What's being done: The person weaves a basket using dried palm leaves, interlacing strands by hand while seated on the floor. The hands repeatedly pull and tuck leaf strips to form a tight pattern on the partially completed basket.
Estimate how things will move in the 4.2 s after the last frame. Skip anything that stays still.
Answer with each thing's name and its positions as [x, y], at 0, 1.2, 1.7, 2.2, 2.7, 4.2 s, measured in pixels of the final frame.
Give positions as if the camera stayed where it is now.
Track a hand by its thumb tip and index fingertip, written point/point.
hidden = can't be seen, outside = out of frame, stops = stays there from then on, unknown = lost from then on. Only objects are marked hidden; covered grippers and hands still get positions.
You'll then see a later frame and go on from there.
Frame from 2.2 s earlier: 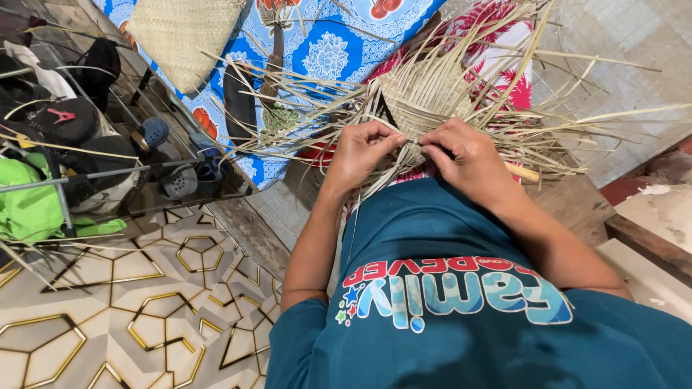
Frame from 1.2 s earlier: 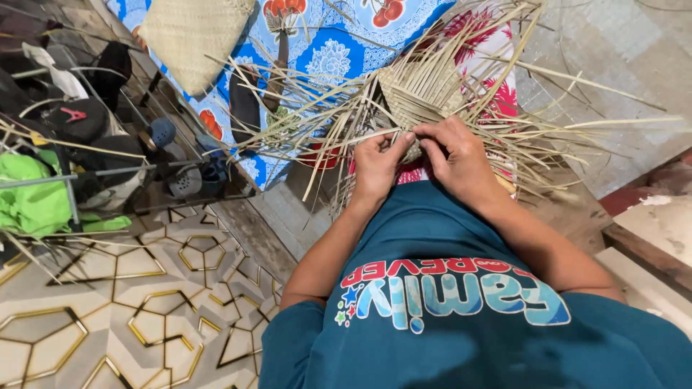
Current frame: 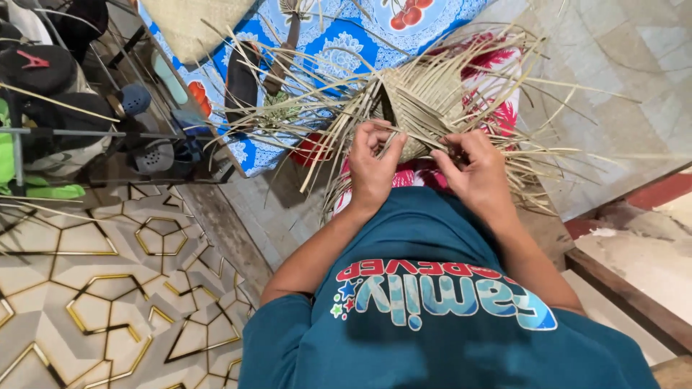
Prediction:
wooden-handled weaving tool: hidden hidden hidden hidden [545, 196] [523, 198]
left hand: [403, 135]/[386, 126] [405, 133]/[397, 106] [412, 136]/[406, 111] [412, 136]/[408, 123] [410, 134]/[401, 118] [408, 141]/[411, 130]
right hand: [437, 150]/[443, 142] [655, 157]/[666, 154] [436, 148]/[438, 139] [446, 174]/[455, 172] [458, 184]/[464, 182] [442, 155]/[428, 146]

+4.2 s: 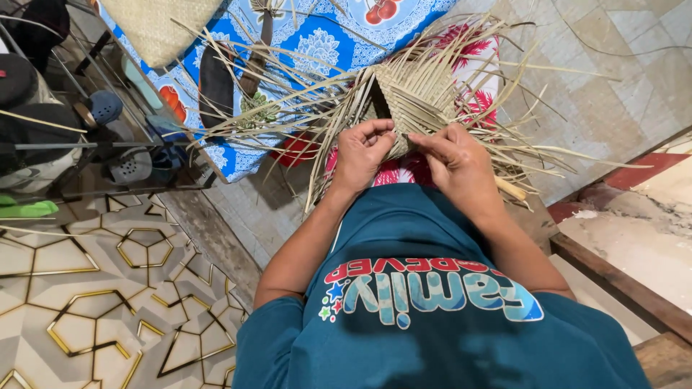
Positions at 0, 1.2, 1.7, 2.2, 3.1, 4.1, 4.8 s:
wooden-handled weaving tool: [509, 188] [512, 155] [516, 166] [511, 146] [502, 166] [492, 161] [493, 165]
left hand: [392, 136]/[394, 125] [392, 134]/[397, 123] [392, 135]/[397, 124] [392, 135]/[399, 124] [392, 134]/[394, 122] [362, 175]/[371, 160] [79, 234]/[82, 226]
right hand: [427, 148]/[412, 140] [421, 146]/[409, 140] [429, 148]/[414, 141] [425, 146]/[410, 141] [419, 142]/[409, 138] [406, 131]/[407, 125] [406, 134]/[408, 130]

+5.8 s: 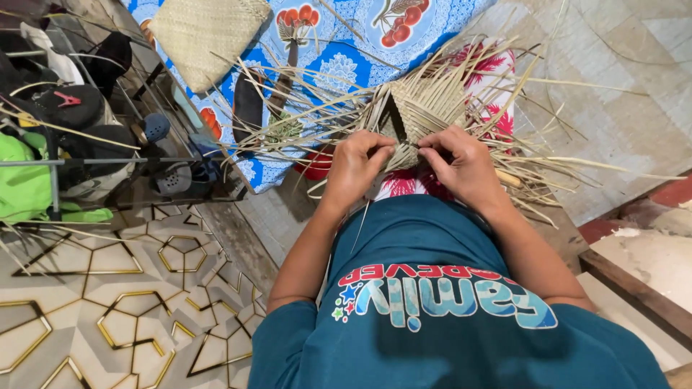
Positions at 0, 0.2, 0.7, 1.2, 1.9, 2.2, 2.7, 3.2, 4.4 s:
wooden-handled weaving tool: [506, 177] [507, 177] [504, 177] [504, 178] [504, 180] [504, 180] [500, 179] [506, 176] [524, 186]
left hand: [391, 150]/[397, 142] [401, 147]/[404, 139] [402, 145]/[402, 136] [403, 146]/[403, 139] [401, 146]/[401, 140] [401, 146]/[401, 139] [406, 147]/[399, 141] [401, 148]/[401, 145] [409, 132]/[402, 139]
right hand: [420, 149]/[418, 145] [419, 149]/[418, 145] [420, 148]/[417, 144] [419, 150]/[416, 145] [418, 150]/[415, 146] [417, 150]/[415, 146] [416, 152]/[414, 149] [418, 152]/[413, 148] [448, 153]/[423, 133]

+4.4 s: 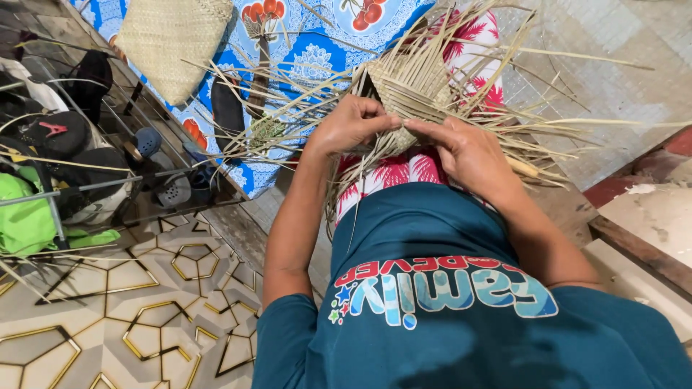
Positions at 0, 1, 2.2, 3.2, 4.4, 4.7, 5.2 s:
left hand: [394, 124]/[387, 132] [393, 127]/[384, 137] [371, 101]/[392, 121] [395, 129]/[397, 135] [393, 129]/[399, 132] [396, 129]/[400, 137] [397, 130]/[402, 137]
right hand: [437, 141]/[408, 123] [450, 121]/[454, 120] unknown

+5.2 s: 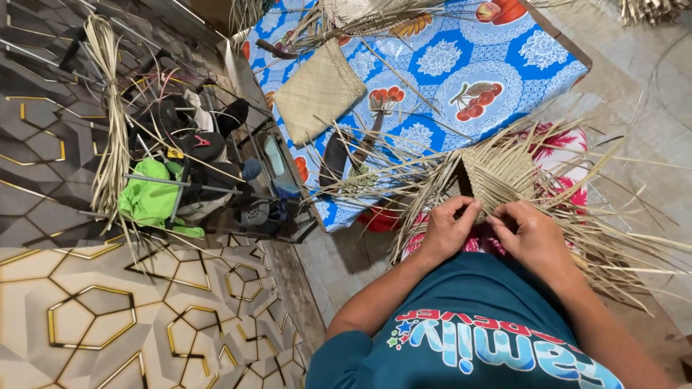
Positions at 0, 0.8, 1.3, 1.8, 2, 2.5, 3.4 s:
partially woven palm leaf basket: [490, 185] [478, 196] [483, 188] [484, 187] [483, 186] [483, 190] [474, 185]
wooden-handled weaving tool: hidden hidden [575, 255] [577, 257] [578, 256] [590, 265] [618, 286]
left hand: [479, 204]/[481, 212] [467, 207]/[472, 211] [468, 199]/[468, 200] [475, 202]/[474, 204] [471, 202]/[472, 204] [474, 207]/[471, 201] [458, 187]/[454, 203]
right hand: [491, 223]/[496, 220] [487, 233]/[490, 228] [482, 225]/[492, 228] [487, 222]/[496, 226] [488, 221]/[496, 225] [504, 222]/[513, 228] [496, 271]/[473, 246]

